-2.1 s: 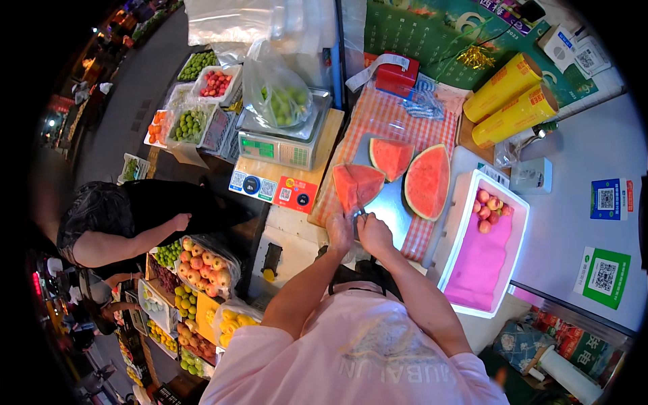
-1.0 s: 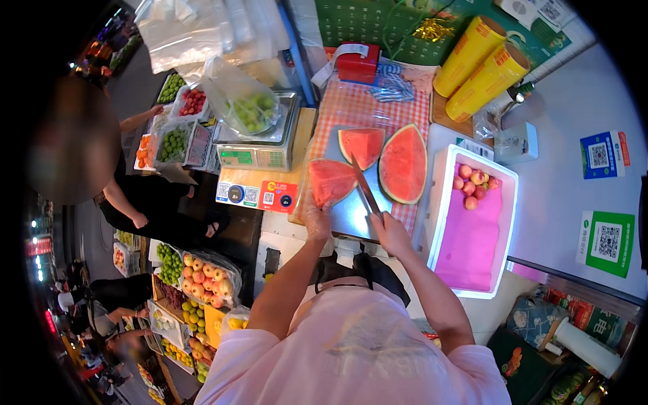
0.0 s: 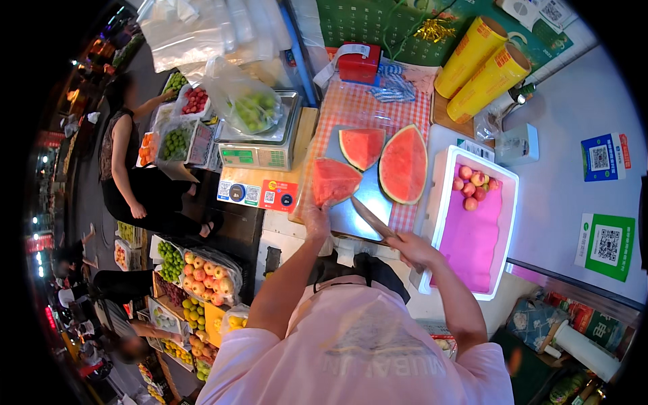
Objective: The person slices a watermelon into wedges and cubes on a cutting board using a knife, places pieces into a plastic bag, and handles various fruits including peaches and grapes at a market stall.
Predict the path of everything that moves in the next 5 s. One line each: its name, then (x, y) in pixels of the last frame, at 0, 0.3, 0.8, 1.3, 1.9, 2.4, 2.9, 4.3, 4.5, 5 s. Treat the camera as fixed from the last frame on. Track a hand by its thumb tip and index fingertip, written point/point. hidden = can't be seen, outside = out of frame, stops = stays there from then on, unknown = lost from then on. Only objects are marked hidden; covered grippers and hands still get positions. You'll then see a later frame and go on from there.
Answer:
kitchen knife: (374, 222) (377, 184) (345, 185) (342, 201) (347, 203) (344, 220) (357, 187) (359, 195) (348, 211) (350, 216)
left hand: (331, 200)/(318, 188) (335, 207)/(319, 200) (331, 202)/(320, 193) (334, 205)/(325, 200) (333, 199)/(323, 197) (333, 204)/(319, 193) (329, 203)/(317, 190) (321, 206)/(315, 188) (321, 201)/(317, 189) (325, 202)/(321, 187)
right hand: (387, 237)/(393, 248) (385, 212)/(392, 218) (348, 206)/(358, 212) (340, 210)/(348, 216) (343, 211)/(351, 217) (352, 242)/(359, 252) (358, 213)/(367, 219) (360, 213)/(364, 221) (348, 222)/(352, 233) (351, 222)/(353, 233)

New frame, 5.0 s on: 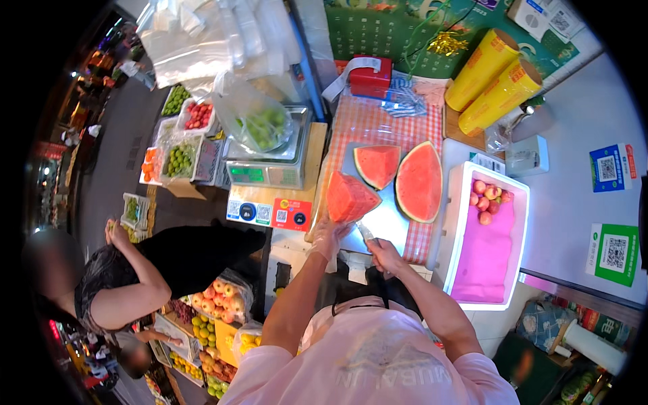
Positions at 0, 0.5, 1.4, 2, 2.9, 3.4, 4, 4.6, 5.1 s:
kitchen knife: (366, 234) (359, 176) (367, 163) (398, 190) (390, 196) (406, 203) (392, 203) (355, 193) (373, 227)
small watermelon wedge: (350, 197) (350, 128) (350, 112) (292, 277) hidden hidden hidden hidden hidden
small watermelon wedge: (377, 164) (377, 164) (377, 164) (377, 164) (377, 164) (377, 164) (373, 174) (350, 189) (351, 189)
left hand: (341, 222)/(335, 205) (334, 143)/(335, 133) (330, 121)/(332, 121) (293, 296)/(291, 290) (321, 383)/(325, 382) (318, 221)/(320, 221) (362, 170)/(365, 158) (346, 213)/(333, 197) (346, 214)/(334, 199)
right hand: (367, 240)/(369, 251) (358, 174)/(356, 190) (369, 174)/(363, 189) (407, 200)/(404, 214) (392, 203)/(392, 211) (399, 219)/(401, 221) (387, 219)/(393, 218) (359, 216)/(368, 219) (377, 251)/(386, 255)

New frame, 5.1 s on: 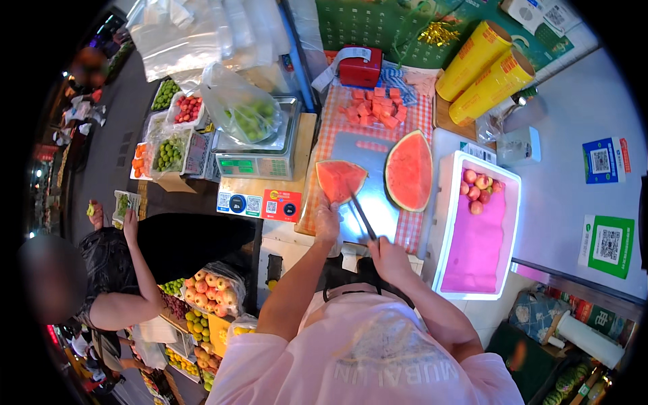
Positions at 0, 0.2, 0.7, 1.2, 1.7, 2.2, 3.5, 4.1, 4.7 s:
kitchen knife: (362, 217) (352, 195) (374, 189) (354, 208) (371, 189) (342, 202) (356, 206) (381, 198) (350, 195)
left hand: (336, 204)/(324, 189) (337, 202)/(320, 187) (336, 200)/(318, 184) (330, 199)/(317, 185) (331, 197)/(316, 182) (332, 199)/(326, 188) (331, 197)/(323, 182) (332, 194)/(312, 183) (340, 199)/(333, 194)
right hand: (367, 240)/(376, 245) (355, 207)/(363, 214) (374, 210)/(378, 220) (356, 220)/(360, 231) (373, 218)/(379, 227) (344, 213)/(351, 219) (361, 218)/(363, 228) (384, 223)/(386, 234) (350, 204)/(358, 209)

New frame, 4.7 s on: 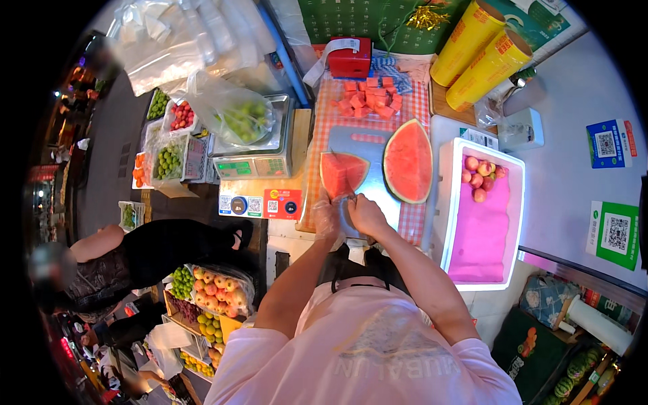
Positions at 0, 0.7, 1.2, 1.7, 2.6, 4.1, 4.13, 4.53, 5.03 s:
kitchen knife: (349, 190) (369, 180) (376, 224) (372, 196) (355, 157) (366, 118) (366, 116) (391, 149) (382, 179)
small watermelon wedge: (342, 173) (342, 175) (346, 177) (345, 176) (343, 105) (317, 95) (312, 96) (276, 196) (348, 347)
left hand: (340, 195)/(332, 190) (334, 196)/(326, 188) (334, 196)/(325, 186) (333, 196)/(326, 183) (325, 117)/(323, 110) (297, 95)/(294, 103) (291, 98)/(291, 106) (270, 215)/(276, 214) (355, 354)/(360, 357)
right hand: (350, 199)/(359, 204) (374, 204)/(381, 211) (386, 241)/(390, 251) (376, 212)/(378, 221) (357, 155)/(350, 165) (362, 130)/(361, 145) (362, 129)/(359, 144) (397, 166)/(388, 172) (388, 184)/(383, 193)

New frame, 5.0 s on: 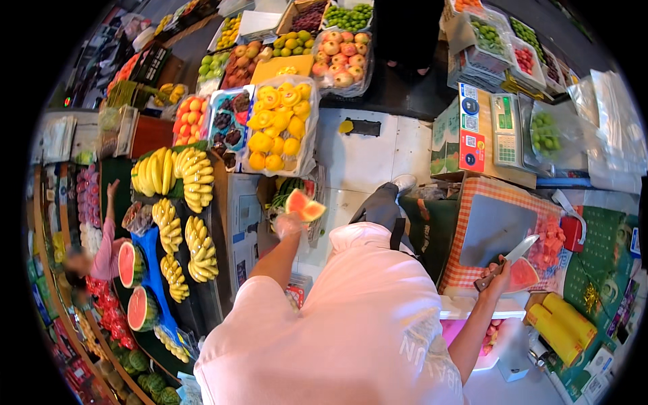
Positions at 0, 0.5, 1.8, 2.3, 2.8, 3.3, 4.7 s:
kitchen knife: (514, 255) (513, 265) (506, 270) (514, 244) (495, 238) (507, 251) (484, 221)
large watermelon piece: (521, 274) (521, 274) (508, 234) (510, 228) (514, 233) (502, 214) (501, 211)
left hand: (295, 215)/(289, 220) (282, 176)/(284, 176) (530, 208)/(527, 207) (507, 197)/(507, 190) (512, 203)/(508, 196) (495, 203)/(495, 193) (491, 211)/(489, 192)
right hand: (511, 260)/(501, 254) (498, 271)/(490, 269) (494, 260)/(485, 262) (497, 255)/(491, 263) (484, 244)/(478, 251) (492, 254)/(482, 259) (475, 225)/(463, 229)

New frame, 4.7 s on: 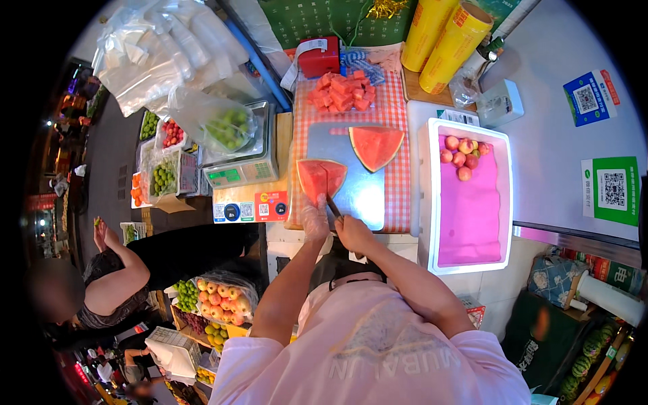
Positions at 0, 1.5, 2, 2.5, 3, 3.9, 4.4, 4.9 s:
kitchen knife: (333, 207) (377, 195) (328, 185) (341, 180) (364, 184) (351, 178) (331, 193) (359, 193)
left hand: (322, 196)/(306, 194) (322, 194)/(301, 196) (323, 199)/(314, 193) (320, 199)/(309, 190) (323, 196)/(310, 193) (325, 193)/(314, 190) (327, 197)/(323, 195) (322, 200)/(317, 199)
right hand: (338, 222)/(346, 227) (381, 214)/(386, 225) (335, 207)/(346, 211) (351, 207)/(361, 212) (374, 211)/(381, 220) (362, 205)/(368, 208) (334, 204)/(343, 204) (370, 222)/(378, 223)

